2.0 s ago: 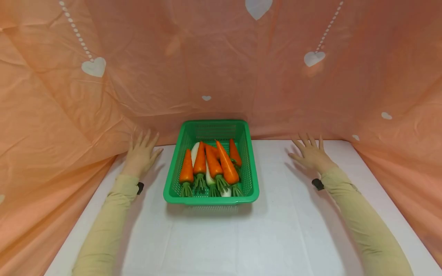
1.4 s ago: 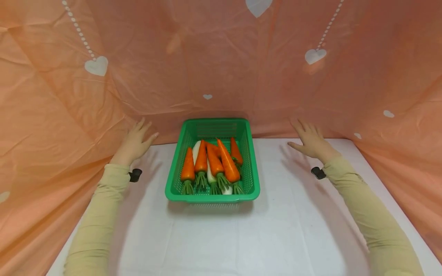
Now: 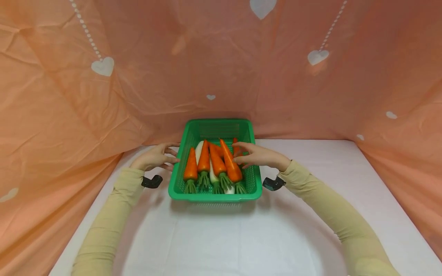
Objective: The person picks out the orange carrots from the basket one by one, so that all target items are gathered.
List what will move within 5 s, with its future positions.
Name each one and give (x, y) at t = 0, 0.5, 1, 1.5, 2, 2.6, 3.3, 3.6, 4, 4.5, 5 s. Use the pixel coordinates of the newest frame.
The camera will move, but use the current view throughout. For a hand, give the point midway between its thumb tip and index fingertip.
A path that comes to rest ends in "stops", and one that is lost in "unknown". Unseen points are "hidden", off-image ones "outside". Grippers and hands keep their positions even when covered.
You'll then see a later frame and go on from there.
orange carrot with green top: (231, 163) (230, 163) (226, 164) (238, 138) (272, 130) (270, 148) (264, 151) (262, 151) (261, 151) (264, 152) (262, 148)
right hand: (229, 153) (224, 158) (223, 164) (237, 138) (269, 132) (268, 149) (263, 153) (261, 153) (262, 152) (265, 152) (262, 125)

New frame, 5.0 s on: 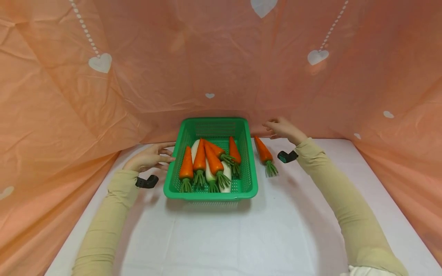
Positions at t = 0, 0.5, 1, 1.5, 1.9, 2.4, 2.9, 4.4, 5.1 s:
orange carrot with green top: (214, 161) (214, 161) (214, 161) (214, 161) (212, 164) (209, 168) (210, 158) (278, 151) (274, 148)
right hand: (261, 124) (230, 129) (214, 146) (208, 152) (207, 159) (205, 166) (206, 158) (277, 151) (273, 149)

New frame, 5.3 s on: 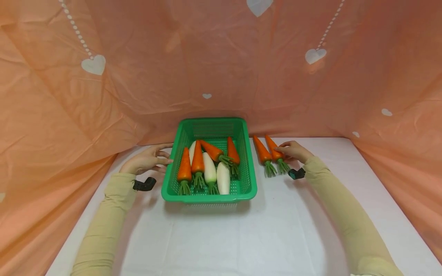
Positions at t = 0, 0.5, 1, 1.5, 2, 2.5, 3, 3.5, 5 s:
orange carrot with green top: (213, 151) (213, 151) (213, 151) (213, 151) (213, 151) (213, 151) (207, 152) (208, 145) (284, 144)
right hand: (274, 150) (276, 151) (277, 137) (241, 123) (215, 141) (210, 145) (209, 149) (212, 144) (286, 147)

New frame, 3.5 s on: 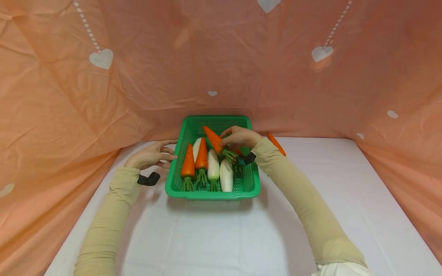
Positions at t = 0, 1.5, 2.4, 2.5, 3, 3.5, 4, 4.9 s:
orange carrot with green top: (215, 140) (288, 142) (290, 150) stops
right hand: (217, 141) (290, 146) (292, 153) (291, 153) (292, 150) (293, 152) (296, 150) (300, 148)

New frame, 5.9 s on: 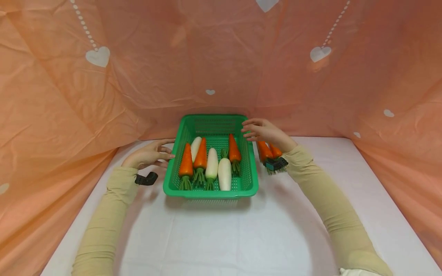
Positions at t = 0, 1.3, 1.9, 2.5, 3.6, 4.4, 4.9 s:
orange carrot with green top: (186, 163) (186, 163) (186, 163) (184, 160) (206, 137) (272, 120) (303, 130)
right hand: (241, 125) (188, 155) (183, 156) (183, 163) (205, 140) (273, 123) (301, 131)

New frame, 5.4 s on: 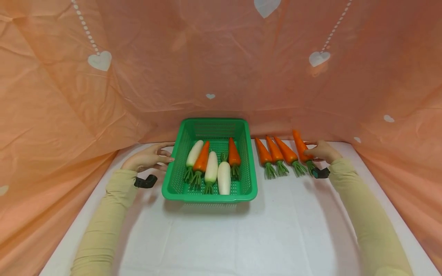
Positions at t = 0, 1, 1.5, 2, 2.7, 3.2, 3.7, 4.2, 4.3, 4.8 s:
orange carrot with green top: (202, 159) (202, 159) (202, 159) (202, 159) (202, 159) (199, 161) (196, 160) (191, 163) (190, 163) (199, 144)

